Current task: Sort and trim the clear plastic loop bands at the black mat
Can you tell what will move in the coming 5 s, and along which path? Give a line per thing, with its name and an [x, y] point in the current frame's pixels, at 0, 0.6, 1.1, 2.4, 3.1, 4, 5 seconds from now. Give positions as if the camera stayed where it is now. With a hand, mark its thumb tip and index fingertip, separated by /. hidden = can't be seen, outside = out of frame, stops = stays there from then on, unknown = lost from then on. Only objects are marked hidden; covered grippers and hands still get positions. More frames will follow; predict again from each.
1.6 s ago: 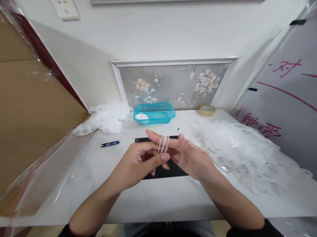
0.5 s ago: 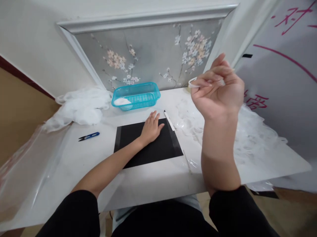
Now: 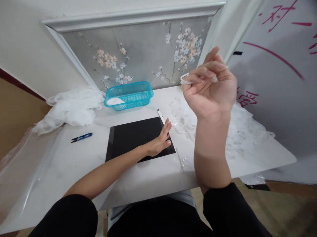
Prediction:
small bunch of clear plastic loop bands: [191, 78] [188, 81] [174, 86] [152, 104] [201, 137] [197, 149] [148, 141]
left hand: [172, 142]/[170, 120] [166, 159]/[167, 132] [119, 129]/[115, 115] [116, 173]/[110, 151] [156, 207]/[161, 169] outside/[129, 189] outside/[72, 197]
right hand: [216, 57]/[220, 49] [209, 56]/[205, 50] [190, 69]/[187, 62] [154, 90]/[144, 91] [191, 141]/[192, 130] [182, 159]/[191, 135] [141, 153]/[142, 134]

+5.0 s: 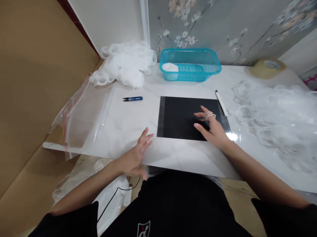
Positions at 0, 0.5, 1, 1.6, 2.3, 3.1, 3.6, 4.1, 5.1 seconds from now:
small bunch of clear plastic loop bands: [210, 116] [213, 116] [222, 113] [259, 70] [303, 43] outside hidden hidden [275, 89]
left hand: [148, 182]/[150, 142] [164, 148]/[164, 131] [176, 125]/[178, 107] [191, 40]/[224, 54] [304, 56]/[272, 50] [297, 77]/[277, 90] [276, 87]/[254, 97] unknown
right hand: [195, 125]/[201, 106] [197, 124]/[203, 105] [207, 118]/[216, 99] outside/[263, 45] unknown

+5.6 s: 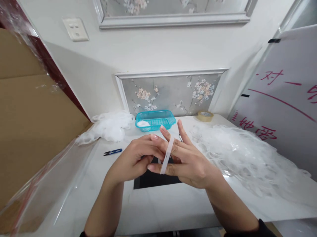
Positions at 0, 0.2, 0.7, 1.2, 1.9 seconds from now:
small bunch of clear plastic loop bands: [167, 155] [170, 149] [158, 137] [166, 136] [169, 129]
left hand: [149, 157]/[168, 165] [152, 155]/[170, 162] [160, 146]/[167, 139] [168, 143]/[168, 146] [171, 148]/[169, 133]
right hand: [167, 161]/[143, 168] [172, 150]/[152, 149] [159, 146]/[149, 133] [162, 134]/[158, 131] [169, 122]/[163, 122]

